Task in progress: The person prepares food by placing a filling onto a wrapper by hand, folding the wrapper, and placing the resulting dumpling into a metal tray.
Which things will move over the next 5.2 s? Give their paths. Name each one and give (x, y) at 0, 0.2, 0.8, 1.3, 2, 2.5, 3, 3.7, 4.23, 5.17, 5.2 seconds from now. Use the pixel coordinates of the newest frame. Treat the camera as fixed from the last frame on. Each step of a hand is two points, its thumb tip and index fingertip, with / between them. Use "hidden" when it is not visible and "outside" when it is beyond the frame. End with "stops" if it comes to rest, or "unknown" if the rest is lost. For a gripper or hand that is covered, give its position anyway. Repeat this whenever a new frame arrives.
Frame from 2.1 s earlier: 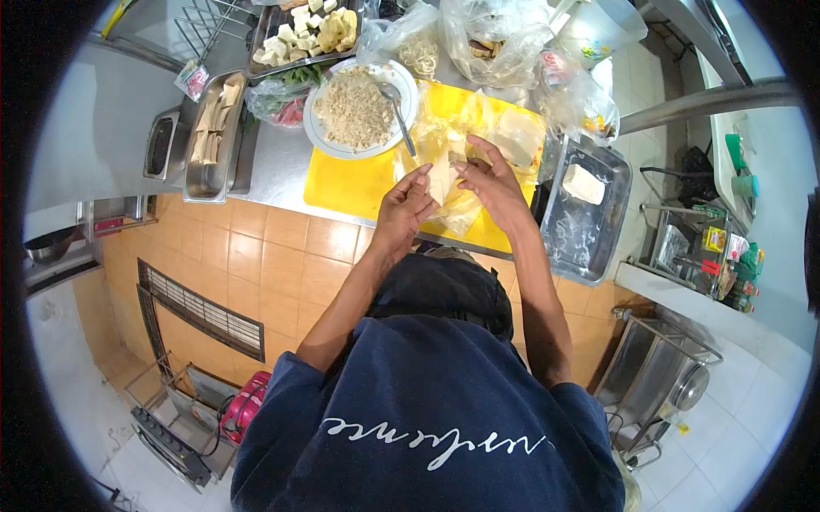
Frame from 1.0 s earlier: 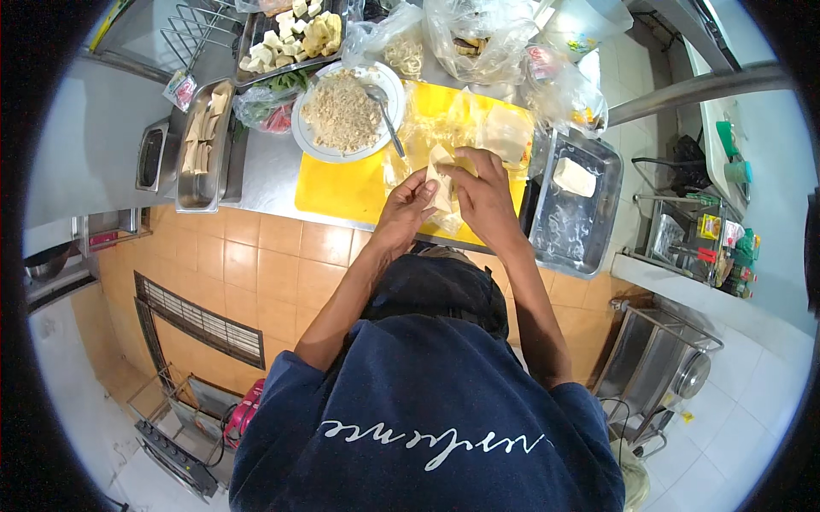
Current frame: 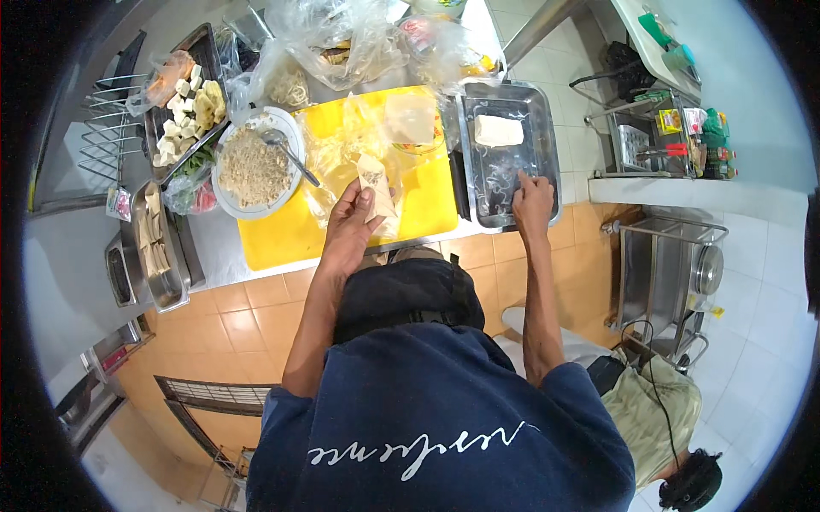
folded pale dumpling: (375, 187) (372, 189) (359, 202) (336, 200) (348, 193) (356, 192) (351, 188) (357, 192) (362, 199) (370, 199) (371, 198)
left hand: (366, 190)/(375, 176) (366, 195)/(368, 183) (362, 202)/(357, 183) (338, 204)/(335, 181) (345, 196)/(345, 179) (349, 195)/(348, 182) (344, 191)/(340, 182) (349, 194)/(346, 183) (351, 194)/(348, 183) stops
right hand: (522, 190)/(519, 173) (515, 191)/(511, 173) (379, 193)/(346, 179) (362, 187)/(324, 174) (341, 172)/(338, 164) (353, 174)/(349, 168) (358, 178)/(348, 169) (370, 165)/(355, 153) (366, 180)/(357, 175) (381, 178)/(367, 178) (381, 180)/(367, 179)

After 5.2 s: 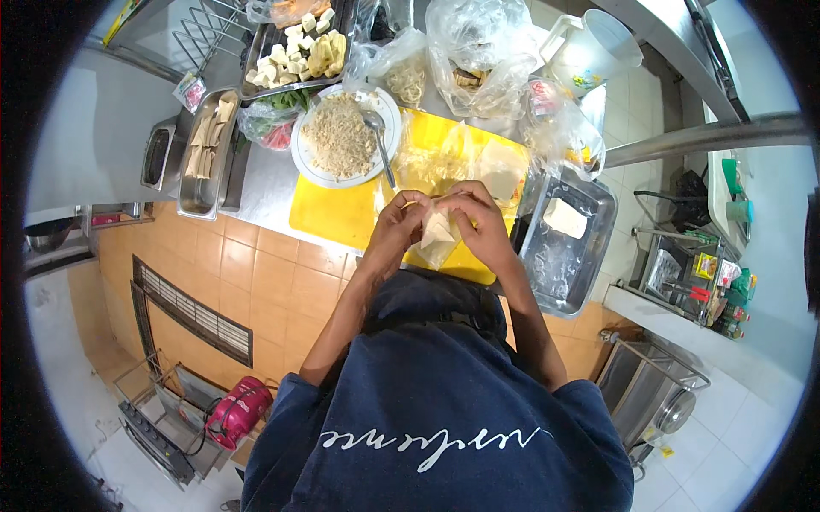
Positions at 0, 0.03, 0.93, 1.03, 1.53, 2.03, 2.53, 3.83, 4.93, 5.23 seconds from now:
folded pale dumpling: (437, 224) (437, 224) (431, 218) (431, 216) (428, 214) (427, 219) (426, 221) (417, 203) (351, 190) (283, 184)
left hand: (426, 205)/(427, 198) (426, 205)/(425, 199) (424, 206)/(421, 192) (424, 206)/(425, 194) (421, 206)/(421, 199) (410, 205)/(420, 201) (414, 205)/(418, 199) (421, 217)/(411, 188) (349, 188)/(348, 177) (281, 184)/(288, 179)
right hand: (455, 212)/(444, 205) (454, 213)/(443, 206) (438, 207)/(438, 202) (439, 207)/(440, 199) (436, 211)/(434, 198) (439, 202)/(434, 199) (426, 213)/(430, 188) (436, 218)/(433, 206) (373, 186)/(371, 180) (302, 170)/(304, 168)

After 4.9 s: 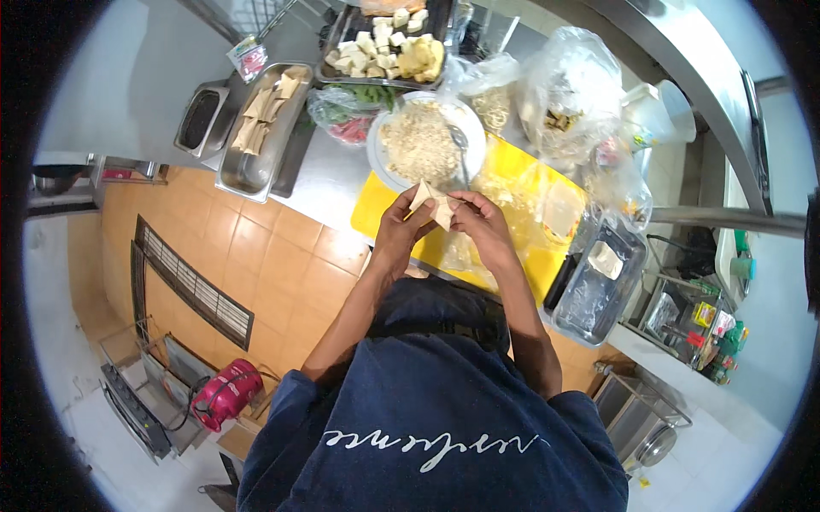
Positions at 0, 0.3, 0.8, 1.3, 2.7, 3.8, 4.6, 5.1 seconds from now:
folded pale dumpling: (434, 205) (367, 183) (288, 146) (268, 148) (253, 130) stops
left hand: (432, 202)/(426, 188) (356, 181)/(359, 176) (274, 154)/(287, 150) (260, 159)/(267, 155) (244, 147)/(241, 142) (321, 149)/(324, 132) (458, 203)/(461, 192) (468, 217)/(471, 204)
right hand: (454, 204)/(448, 197) (384, 172)/(382, 169) (296, 133)/(299, 133) (268, 136)/(277, 134) (262, 121)/(266, 117) (398, 149)/(399, 138) (551, 231)/(552, 220) (557, 204)/(569, 191)

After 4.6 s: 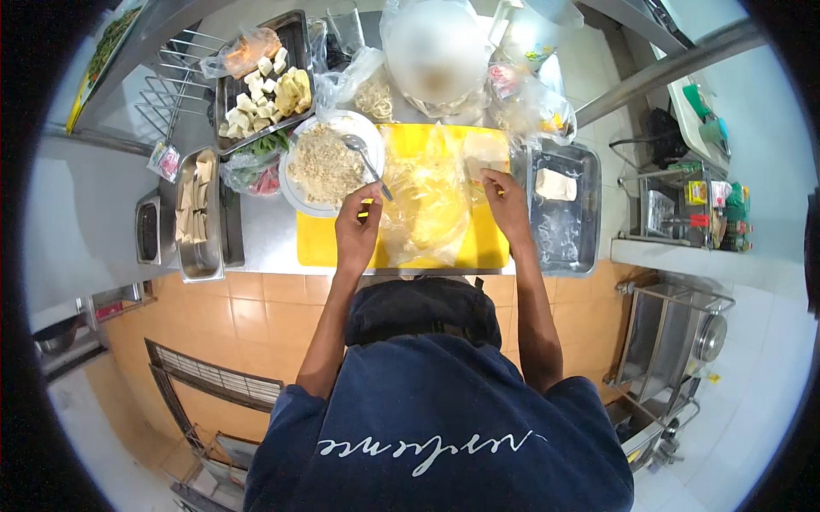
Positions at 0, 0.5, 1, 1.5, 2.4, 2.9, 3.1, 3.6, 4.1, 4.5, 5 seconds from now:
flat square dough wrapper: (486, 156) (479, 155) (482, 164) (459, 174) (428, 209) (426, 209) (431, 206) (430, 210) (430, 206) (425, 207) (419, 212)
left hand: (378, 200)/(377, 189) (394, 208)/(392, 195) (392, 208)/(389, 195) (408, 201)/(408, 188) (406, 212)/(400, 197) (385, 239)/(380, 220) (393, 243)/(391, 223) (405, 231)/(399, 224) (408, 227)/(399, 212) (401, 224)/(394, 214) (399, 224)/(394, 217)
right hand: (485, 182)/(482, 171) (484, 154)/(489, 136) (493, 152)/(496, 141) (473, 170)/(477, 167) (445, 209)/(446, 209) (447, 210)/(449, 197) (453, 205)/(454, 193) (446, 208)/(445, 208) (447, 207)/(446, 209) (445, 206)/(447, 205) (461, 208)/(461, 195)

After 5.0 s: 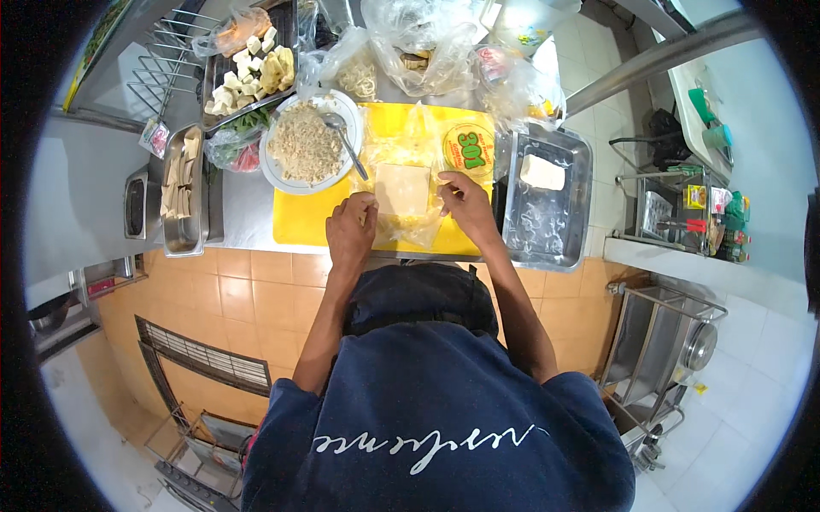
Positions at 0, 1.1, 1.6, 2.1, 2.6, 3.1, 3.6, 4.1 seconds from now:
metal spoon: (345, 141) (346, 134) (350, 123) (365, 119) (354, 135) (352, 126) stops
left hand: (374, 206)/(368, 198) (313, 194)/(310, 192) (292, 192)/(292, 189) (286, 190)/(286, 185) (285, 195)/(285, 189) (281, 199)/(279, 193) stops
right hand: (439, 192)/(440, 179) (364, 165)/(363, 149) (369, 154)/(362, 131) (381, 139)/(379, 123) (362, 146)/(361, 139) (331, 133)/(364, 133) (330, 131)/(361, 131) (322, 133)/(356, 130)

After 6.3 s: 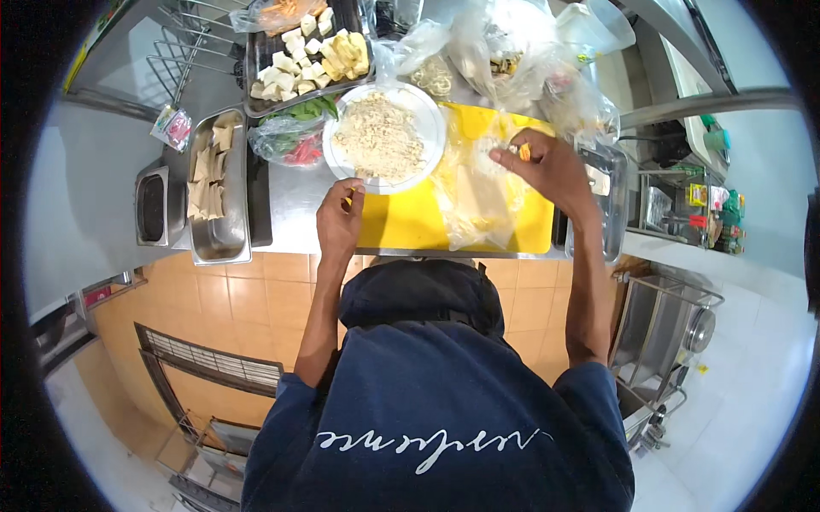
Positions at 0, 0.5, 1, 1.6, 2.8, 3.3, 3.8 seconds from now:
metal spoon: (505, 155) (494, 185) (493, 181) (492, 213) (490, 187) (491, 188) (496, 183)
left hand: (362, 190)/(359, 184) (374, 194)/(370, 188) (409, 193)/(405, 187) (431, 194)/(426, 187) (441, 189)/(436, 182) (438, 192)/(433, 185) (431, 195)/(427, 187)
right hand: (493, 156)/(517, 152) (489, 195)/(501, 181) (511, 196)/(505, 181) (509, 224)/(501, 212) (505, 200)/(497, 186) stops

